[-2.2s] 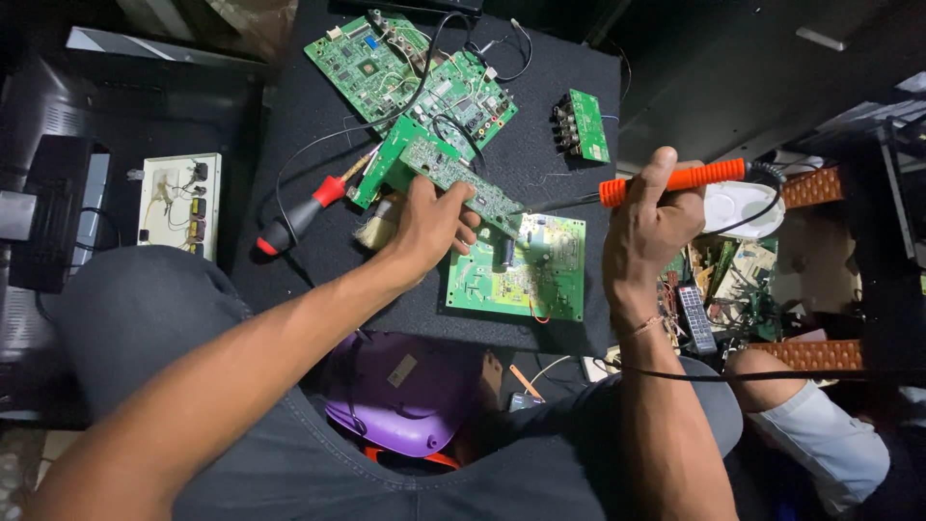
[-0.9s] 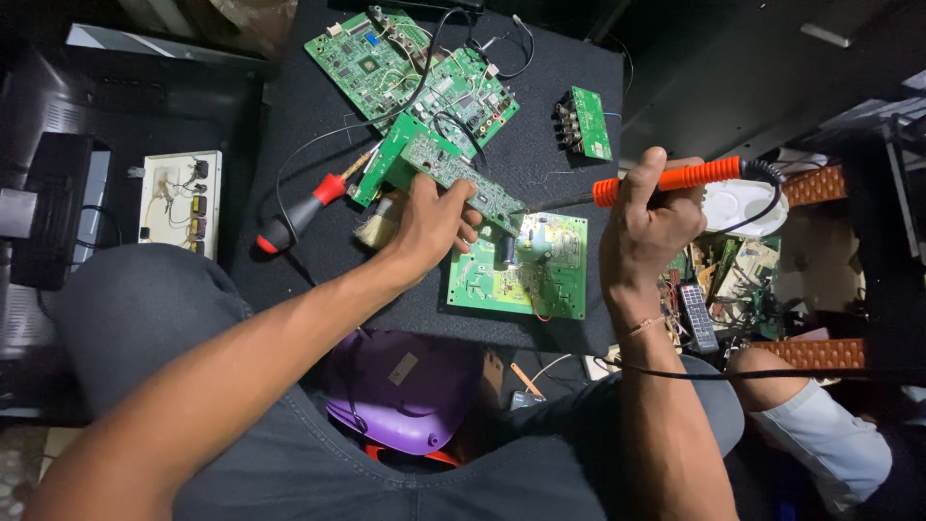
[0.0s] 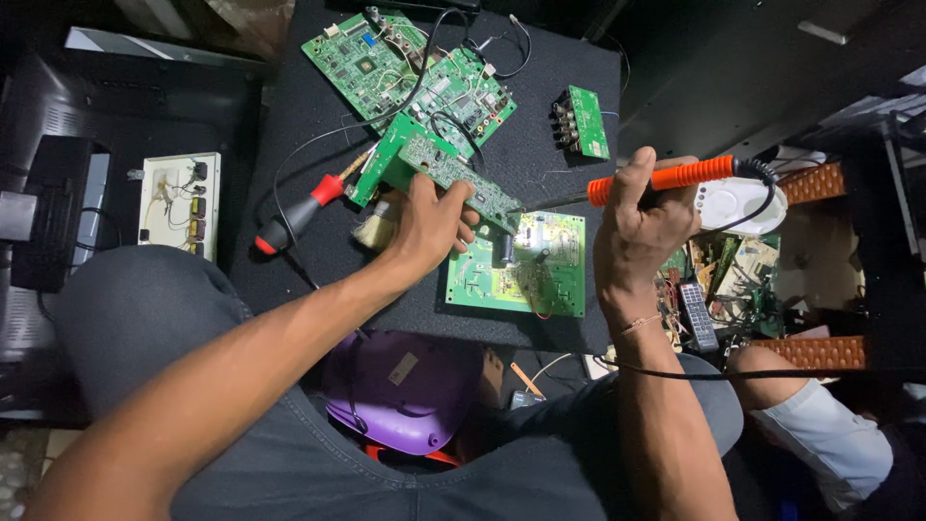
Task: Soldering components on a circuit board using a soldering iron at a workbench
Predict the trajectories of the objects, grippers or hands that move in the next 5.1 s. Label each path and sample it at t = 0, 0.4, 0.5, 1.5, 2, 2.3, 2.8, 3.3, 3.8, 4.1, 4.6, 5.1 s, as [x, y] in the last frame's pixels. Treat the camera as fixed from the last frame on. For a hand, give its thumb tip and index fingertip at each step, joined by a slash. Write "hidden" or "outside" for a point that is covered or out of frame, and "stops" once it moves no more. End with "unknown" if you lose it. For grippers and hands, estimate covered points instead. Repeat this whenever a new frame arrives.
left hand: [471, 187]/[481, 217] [471, 189]/[478, 219] [470, 188]/[481, 218] [473, 189]/[483, 221] [475, 187]/[480, 226] [477, 188]/[480, 225] [483, 191]/[484, 233] [484, 195]/[486, 230] stops

